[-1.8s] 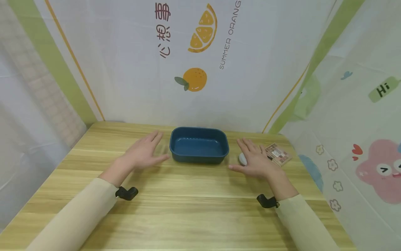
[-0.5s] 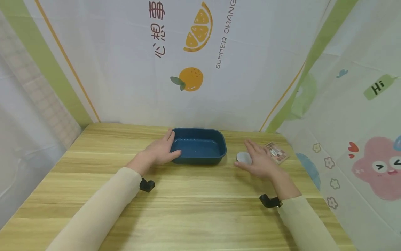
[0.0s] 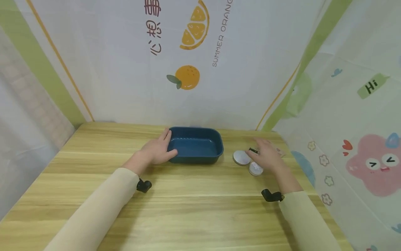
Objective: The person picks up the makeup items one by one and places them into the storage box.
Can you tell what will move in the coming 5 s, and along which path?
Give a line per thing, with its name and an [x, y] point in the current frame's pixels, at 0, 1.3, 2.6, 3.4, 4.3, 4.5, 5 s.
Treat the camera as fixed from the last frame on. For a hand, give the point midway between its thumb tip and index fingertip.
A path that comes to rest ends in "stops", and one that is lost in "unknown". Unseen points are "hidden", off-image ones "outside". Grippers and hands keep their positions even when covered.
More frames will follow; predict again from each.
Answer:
small white patterned jar: [256, 169] [255, 168] [255, 167] [244, 157] [237, 149] [235, 147] [229, 143]
right hand: [246, 144] [252, 168] [250, 169] [240, 158] [233, 149] [231, 147] [224, 144]

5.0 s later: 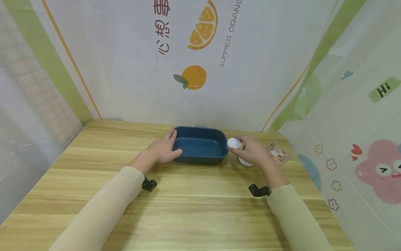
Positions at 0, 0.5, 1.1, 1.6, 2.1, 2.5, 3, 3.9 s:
small white patterned jar: [234, 144] [224, 143] [217, 143] [215, 143] [211, 145] stops
right hand: [229, 144] [219, 143] [213, 143] [211, 143] stops

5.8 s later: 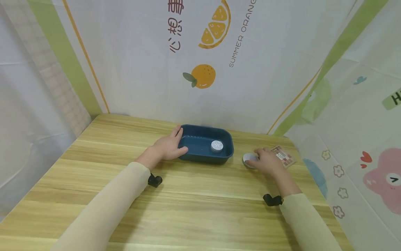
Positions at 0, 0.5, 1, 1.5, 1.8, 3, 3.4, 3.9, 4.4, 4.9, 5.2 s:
flat round white compact: [250, 160] [250, 159] [249, 159] [248, 156] [247, 151] [223, 141] [216, 141] [203, 140] [196, 142] [193, 143] [192, 143]
right hand: [248, 157] [247, 160] [246, 161] [245, 157] [243, 151] [220, 141] [212, 141] [200, 141] [192, 142] [189, 145] [190, 147]

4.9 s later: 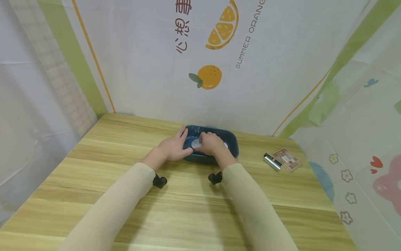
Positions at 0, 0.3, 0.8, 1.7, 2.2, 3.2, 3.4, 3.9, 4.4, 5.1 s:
silver lipstick tube: [272, 163] [272, 163] [272, 163] [272, 163] [271, 163] [270, 161] [270, 161] [270, 161] [268, 163] [264, 155]
right hand: [194, 146] [194, 147] [195, 146] [211, 142] [228, 139] [272, 159] [272, 163] [270, 167] [269, 168] [262, 159]

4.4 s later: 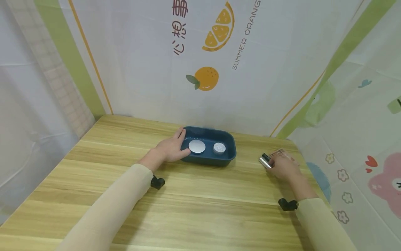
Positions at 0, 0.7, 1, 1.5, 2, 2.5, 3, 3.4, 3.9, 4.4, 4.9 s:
silver lipstick tube: [266, 163] [261, 156] [253, 148] [238, 139] [223, 142] [218, 153] [218, 156] [219, 157] hidden hidden hidden
right hand: [266, 169] [259, 159] [252, 152] [239, 142] [224, 144] [217, 152] [217, 157] [219, 158] [218, 154] [225, 147] [244, 143]

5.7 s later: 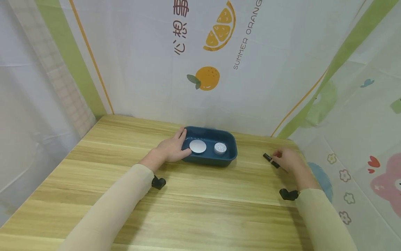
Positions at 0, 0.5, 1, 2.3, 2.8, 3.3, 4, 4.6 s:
black lipstick tube: [271, 160] [271, 160] [270, 160] [264, 153] [255, 147] [243, 139] [221, 145] [216, 151]
right hand: [271, 158] [270, 162] [269, 164] [262, 156] [253, 150] [242, 143] [220, 147] [216, 153]

